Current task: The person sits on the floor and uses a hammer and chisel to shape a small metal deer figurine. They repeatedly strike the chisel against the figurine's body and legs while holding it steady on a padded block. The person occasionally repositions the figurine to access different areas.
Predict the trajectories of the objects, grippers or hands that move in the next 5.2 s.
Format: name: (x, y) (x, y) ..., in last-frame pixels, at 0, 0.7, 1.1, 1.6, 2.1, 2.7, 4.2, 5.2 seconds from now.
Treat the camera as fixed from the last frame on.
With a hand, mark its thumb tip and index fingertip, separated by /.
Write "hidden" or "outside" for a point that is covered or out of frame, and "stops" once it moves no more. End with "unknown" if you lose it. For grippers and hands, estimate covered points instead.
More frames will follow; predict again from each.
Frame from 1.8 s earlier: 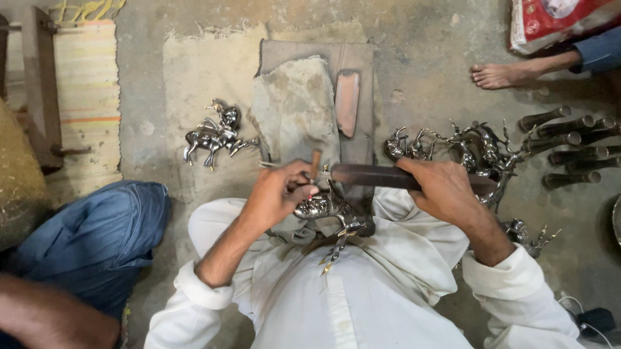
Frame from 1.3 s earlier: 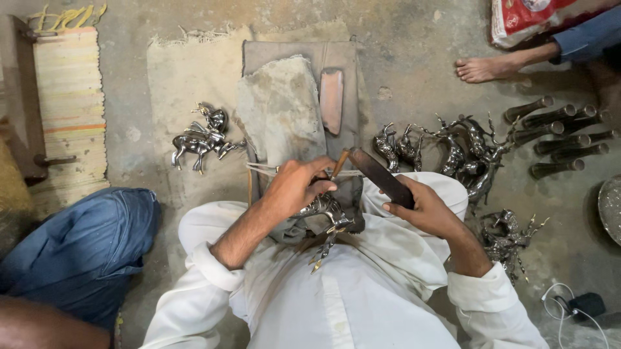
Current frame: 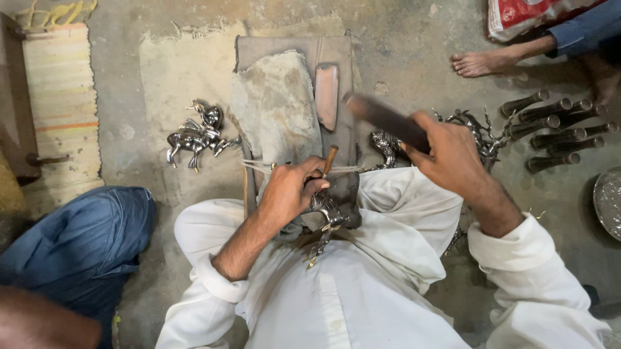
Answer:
dark wooden mallet stick: (408, 130) (406, 138) (387, 176) (420, 162) (419, 187) (418, 171) (426, 164) (423, 184)
small chisel: (328, 165) (300, 159) (322, 165) (335, 169) (351, 181) (331, 170) (337, 177) (345, 186)
left hand: (326, 183)/(322, 167) (313, 180)/(306, 167) (325, 185)/(320, 169) (333, 187)/(330, 171) (336, 196)/(348, 179) (329, 188)/(326, 173) (333, 193)/(330, 178) (331, 202)/(339, 183)
right hand: (407, 154)/(405, 131) (400, 159)/(409, 138) (380, 203)/(383, 187) (414, 173)/(414, 143) (424, 197)/(429, 181) (414, 184)/(425, 170) (427, 176)/(419, 151) (419, 195)/(430, 176)

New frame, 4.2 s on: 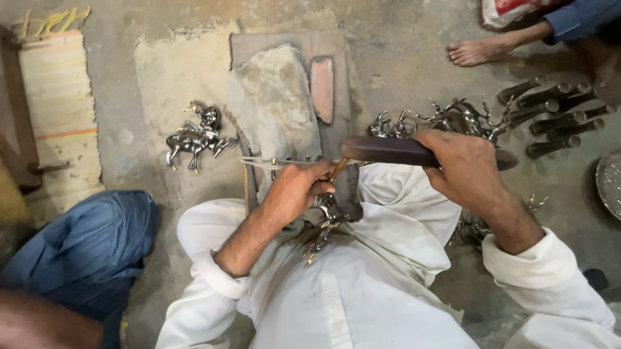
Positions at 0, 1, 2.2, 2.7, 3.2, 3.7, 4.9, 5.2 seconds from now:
dark wooden mallet stick: (425, 153) (423, 174) (409, 152) (403, 158) (405, 170) (413, 195) (327, 214) (340, 188)
small chisel: (337, 171) (345, 180) (315, 180) (312, 186) (326, 186) (342, 199) (289, 185) (285, 156)
metal deer figurine: (324, 204) (323, 208) (315, 208) (314, 210) (317, 212) (315, 214) (304, 206) (306, 189)
left hand: (334, 187)/(330, 172) (332, 197)/(340, 177) (311, 194)/(312, 180) (314, 198)/(309, 184) (325, 202)/(321, 185) (325, 206)/(341, 194) (310, 172)/(301, 164) (303, 147)/(294, 140)
right hand: (427, 165)/(418, 141) (420, 185)/(430, 166) (404, 159)/(393, 139) (403, 164)/(385, 143) (396, 183)/(401, 158) (420, 203)/(418, 181) (323, 239)/(340, 215) (327, 214)/(340, 201)

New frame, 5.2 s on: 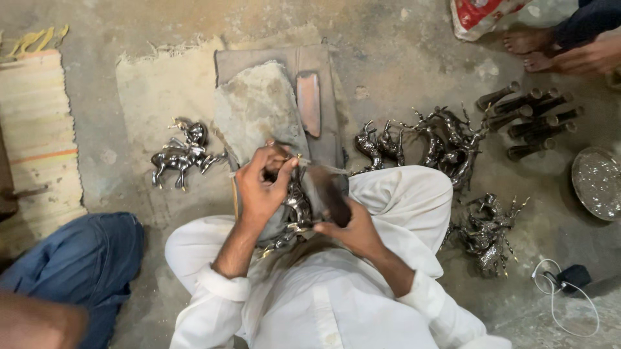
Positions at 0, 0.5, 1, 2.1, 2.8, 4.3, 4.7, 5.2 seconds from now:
dark wooden mallet stick: (330, 199) (547, 268) (453, 194) (371, 117) (398, 148) (448, 185) (378, 132) (374, 138)
small chisel: (274, 170) (241, 167) (293, 168) (296, 166) (324, 177) (303, 174) (299, 175) (295, 179)
left hand: (292, 160)/(282, 153) (264, 184)/(253, 167) (304, 185)/(294, 173) (308, 182)/(293, 174) (320, 195)/(317, 178) (307, 190)/(299, 174) (306, 189)/(294, 180) (305, 192)/(289, 186)
right hand: (318, 225)/(331, 212) (565, 251)/(547, 241) (448, 175)/(442, 163) (380, 133)/(363, 108) (399, 164)/(399, 142) (432, 195)/(434, 178) (382, 145)/(368, 123) (379, 143)/(367, 131)

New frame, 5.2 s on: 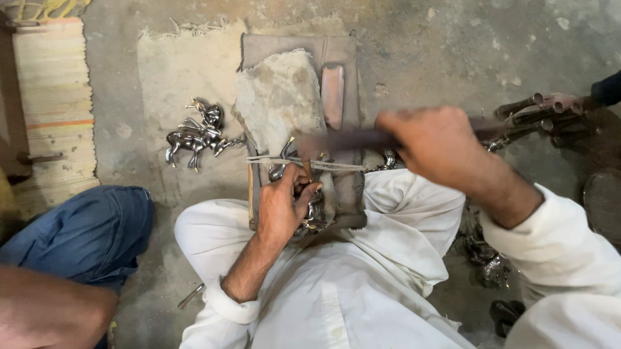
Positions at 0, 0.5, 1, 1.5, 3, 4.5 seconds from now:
dark wooden mallet stick: (400, 137) (405, 141) (414, 166) (377, 254) stops
small chisel: (309, 171) (315, 180) (251, 173) (254, 165) (279, 132) (269, 169)
metal deer figurine: (310, 204) (310, 202) (302, 181) stops
grey cord loop: (308, 163) (308, 163) (308, 163) (310, 163) (315, 140) (319, 193)
left hand: (317, 185)/(302, 178) (306, 194)/(314, 179) (268, 184)/(261, 177) (272, 175)/(259, 155) (287, 137)/(277, 134) (269, 180)/(272, 165)
right hand: (399, 143)/(387, 129) (399, 148)/(386, 128) (397, 185)/(401, 169) (322, 245)/(340, 179) (340, 145)/(340, 140) (359, 187)/(363, 179)

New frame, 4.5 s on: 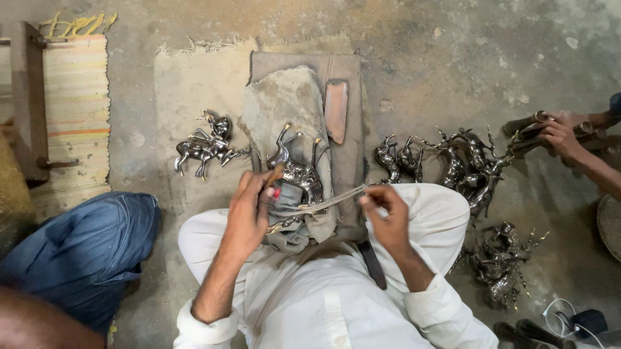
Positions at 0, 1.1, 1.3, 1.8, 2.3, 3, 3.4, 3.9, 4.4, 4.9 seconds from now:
dark wooden mallet stick: (373, 262) (412, 151) (396, 142) (389, 137) (414, 152) (409, 193) (406, 161) (396, 133) (401, 138) (409, 141)
small chisel: (273, 179) (315, 171) (312, 169) (314, 160) (334, 163) (337, 170) (324, 165) (312, 160) (305, 163) (320, 164)
left hand: (272, 190)/(276, 176) (306, 182)/(315, 165) (312, 180)/(310, 167) (320, 177)/(311, 163) (327, 181)/(329, 163) (326, 185)/(334, 168) (321, 182)/(317, 169) (318, 179)/(311, 165) (314, 177)/(305, 166) (321, 184)/(317, 165)
right hand: (362, 199)/(366, 192) (401, 162)/(412, 150) (393, 156)/(381, 127) (384, 159)/(389, 136) (419, 167)/(410, 139) (416, 208)/(416, 184) (405, 175)/(406, 146) (399, 143)/(385, 120) (400, 154)/(388, 131) (413, 154)/(403, 130)

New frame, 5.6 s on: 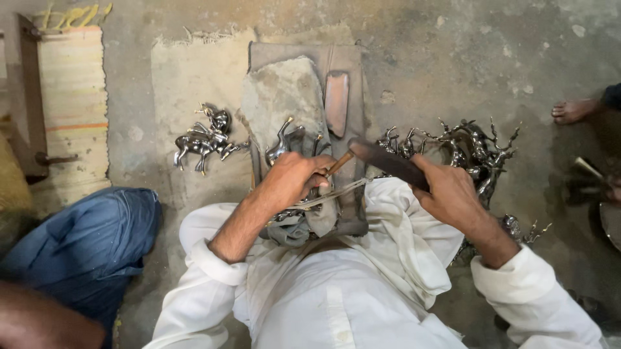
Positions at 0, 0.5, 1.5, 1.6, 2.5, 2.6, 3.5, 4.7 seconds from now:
dark wooden mallet stick: (408, 172) (407, 140) (400, 144) (400, 148) (414, 181) (401, 192) (390, 155) (410, 131)
small chisel: (338, 165) (325, 162) (315, 166) (317, 166) (340, 182) (339, 182) (314, 170) (330, 154)
left hand: (323, 182)/(333, 164) (321, 179)/(320, 165) (317, 182)/(312, 160) (318, 182)/(315, 163) (323, 191)/(337, 177) (321, 188)/(337, 172) (313, 176)/(310, 166) (324, 172)/(324, 156)
right hand: (414, 189)/(414, 164) (407, 156)/(412, 137) (406, 159)/(397, 137) (403, 164)/(395, 137) (414, 193)/(421, 178) (408, 207)/(410, 189) (391, 165)/(387, 139) (404, 154)/(412, 134)

